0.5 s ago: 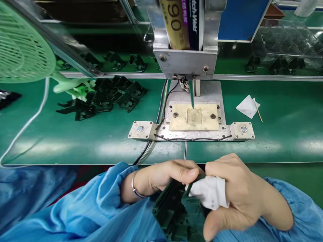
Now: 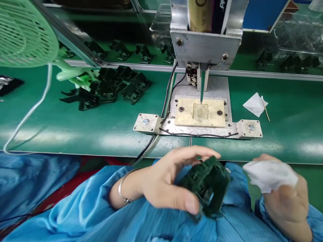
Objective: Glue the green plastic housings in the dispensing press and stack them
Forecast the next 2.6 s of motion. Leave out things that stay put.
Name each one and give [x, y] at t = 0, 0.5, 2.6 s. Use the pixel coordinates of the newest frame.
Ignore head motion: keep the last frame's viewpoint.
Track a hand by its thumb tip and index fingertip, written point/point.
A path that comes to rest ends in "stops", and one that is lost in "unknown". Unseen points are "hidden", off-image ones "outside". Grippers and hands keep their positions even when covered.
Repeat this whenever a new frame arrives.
green plastic housing: [206, 187] [213, 176] hidden
crumpled white wiping cloth: [270, 175] [219, 202] [267, 145]
left hand: [204, 211]/[223, 163] [208, 204]/[209, 154] [179, 100]/[176, 97]
right hand: [272, 189]/[251, 175] [224, 192]/[221, 204] [257, 141]/[255, 139]

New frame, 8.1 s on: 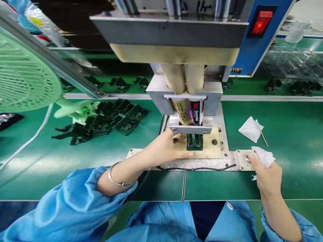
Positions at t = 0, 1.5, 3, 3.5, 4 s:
green plastic housing: [195, 141] outside outside [198, 230] [190, 226]
crumpled white wiping cloth: [263, 158] hidden outside outside [226, 239]
left hand: [192, 152]/[188, 131] outside/[217, 222] outside/[207, 226] outside/[207, 196] outside/[209, 193]

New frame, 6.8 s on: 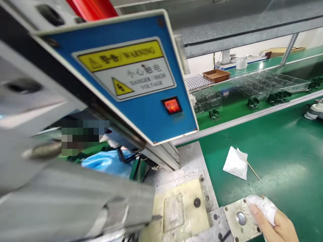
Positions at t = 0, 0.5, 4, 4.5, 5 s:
green plastic housing: hidden outside hidden hidden [181, 200]
crumpled white wiping cloth: hidden [267, 202] hidden hidden [261, 199]

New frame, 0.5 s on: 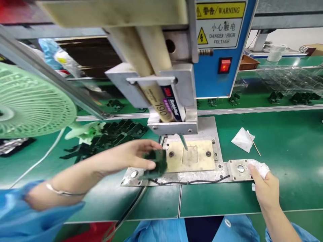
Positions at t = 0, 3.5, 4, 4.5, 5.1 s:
green plastic housing: [155, 163] hidden hidden [192, 151] [192, 151]

